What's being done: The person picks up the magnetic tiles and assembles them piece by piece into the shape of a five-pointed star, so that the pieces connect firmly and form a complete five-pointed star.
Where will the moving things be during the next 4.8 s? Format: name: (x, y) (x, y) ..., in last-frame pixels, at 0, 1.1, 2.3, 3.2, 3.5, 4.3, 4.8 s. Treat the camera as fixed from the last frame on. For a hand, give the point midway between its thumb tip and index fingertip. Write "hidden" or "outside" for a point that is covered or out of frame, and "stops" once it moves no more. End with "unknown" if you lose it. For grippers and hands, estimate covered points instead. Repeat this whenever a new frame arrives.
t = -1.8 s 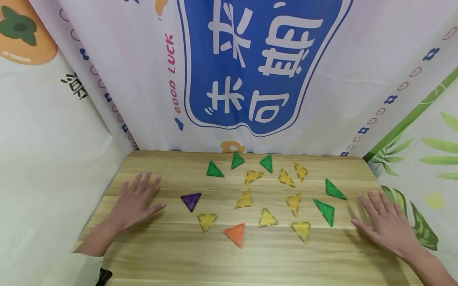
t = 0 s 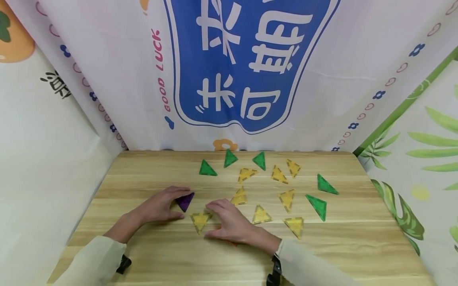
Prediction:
purple triangle tile: (185, 201) (187, 205) (193, 208) (191, 207) (189, 210) (194, 216) (197, 213)
yellow equilateral triangle tile: (200, 221) (205, 210) (206, 208) (200, 212) (197, 216) (201, 224) (201, 222)
orange triangle tile: (235, 242) (235, 242) (235, 242) (230, 232) (227, 228) (218, 221) (214, 222)
left hand: (183, 203) (186, 206) (194, 208) (190, 209) (187, 212) (191, 220) (189, 217)
right hand: (200, 219) (196, 211) (224, 226) (226, 235) (223, 231) (212, 225) (210, 230)

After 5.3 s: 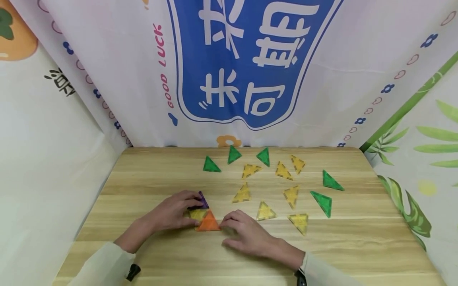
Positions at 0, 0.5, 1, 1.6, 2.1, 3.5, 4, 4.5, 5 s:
orange triangle tile: (209, 223) (211, 223) (208, 224) (201, 228) stops
yellow equilateral triangle tile: (266, 212) (266, 212) (266, 212) (260, 213) (241, 208) (220, 205) (217, 204) stops
right hand: (215, 233) (248, 216) (257, 211) (252, 211) (234, 206) (212, 203) (209, 201) (207, 201) (218, 200)

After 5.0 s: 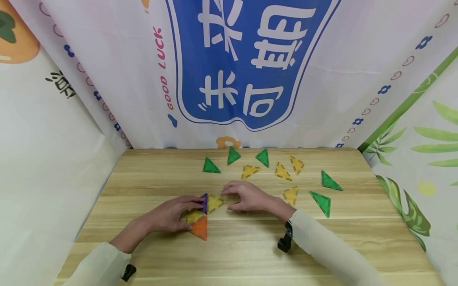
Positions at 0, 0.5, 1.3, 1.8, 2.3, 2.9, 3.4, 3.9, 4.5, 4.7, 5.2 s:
purple triangle tile: (203, 203) (203, 205) (201, 204) (199, 203) (199, 203) (200, 204) (200, 204) (199, 204) (189, 202) (182, 200) (162, 199)
yellow equilateral triangle tile: (194, 216) (194, 216) (192, 215) (190, 215) (190, 215) (190, 215) (191, 215) (190, 215) (180, 213) (172, 212) (150, 212)
orange triangle tile: (200, 228) (202, 228) (199, 227) (197, 226) (197, 227) (196, 227) (197, 227) (196, 227) (187, 225) (178, 223) (156, 223)
yellow equilateral triangle tile: (214, 203) (214, 203) (212, 203) (211, 202) (211, 202) (211, 203) (212, 202) (210, 202) (200, 201) (192, 200) (172, 199)
yellow equilateral triangle tile: (303, 218) (303, 218) (299, 221) (297, 223) (260, 232) (224, 226) (213, 225) (208, 225) (199, 223) (190, 222) (169, 221)
right hand: (218, 201) (255, 205) (291, 223) (289, 228) (254, 234) (216, 229) (204, 228) (201, 226) (197, 216) (190, 215) (170, 213)

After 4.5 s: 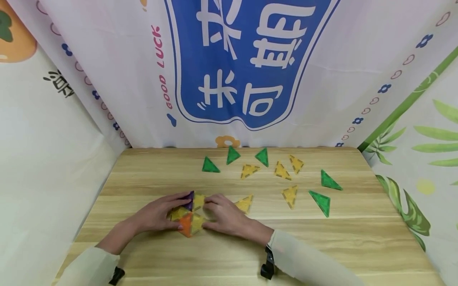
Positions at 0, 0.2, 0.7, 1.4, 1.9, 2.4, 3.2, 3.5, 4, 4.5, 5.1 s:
purple triangle tile: (188, 202) (181, 200) (161, 199) (154, 198) stops
yellow equilateral triangle tile: (179, 213) (171, 212) (149, 212) (143, 210) hidden hidden hidden hidden hidden hidden (143, 208)
orange triangle tile: (186, 225) (177, 223) (155, 223) (149, 222) (142, 223) stops
yellow equilateral triangle tile: (199, 201) (191, 200) (171, 199) (166, 198) (170, 198) stops
yellow equilateral triangle tile: (198, 223) (189, 222) (168, 221) (162, 221) (166, 221) stops
green triangle tile: (209, 166) (209, 166) (209, 166) (209, 166) (209, 166) (209, 166) (209, 166) (209, 166) (210, 168) (208, 177) (214, 194)
left hand: (182, 212) (174, 211) (153, 210) (150, 204) (168, 192) (184, 182) (200, 166) (202, 165) (204, 166) (203, 174) (210, 191)
right hand: (196, 215) (189, 214) (169, 212) (168, 211) (196, 210) (228, 205) (240, 205) (241, 205) (240, 204) (240, 199) (233, 194)

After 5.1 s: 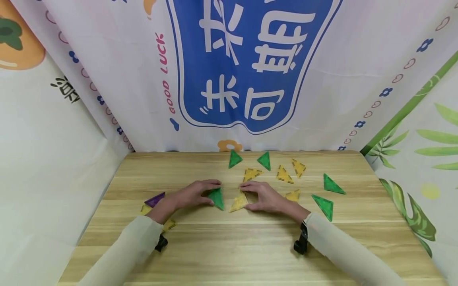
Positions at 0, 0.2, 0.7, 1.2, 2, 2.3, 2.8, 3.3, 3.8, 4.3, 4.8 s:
green triangle tile: (235, 159) (235, 159) (235, 159) (235, 159) (235, 159) (235, 159) (232, 161) (227, 168) (225, 172) stops
left hand: (212, 194) (214, 197) (217, 199) (217, 200) (222, 166) (227, 166) (226, 169) (222, 173) (218, 174) stops
right hand: (235, 198) (233, 198) (230, 198) (228, 200) (243, 179) (244, 178) (245, 180) (246, 182) (246, 180) (246, 181) (242, 180)

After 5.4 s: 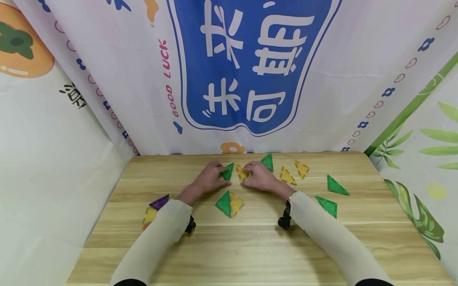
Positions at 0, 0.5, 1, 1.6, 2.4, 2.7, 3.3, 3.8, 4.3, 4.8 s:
green triangle tile: (268, 162) (268, 162) (268, 162) (268, 162) (267, 165) (266, 169) (264, 174) stops
left hand: (223, 176) (225, 177) (234, 173) (258, 173) (261, 177) (260, 181) (260, 177) stops
right hand: (236, 177) (233, 176) (247, 175) (275, 175) stops

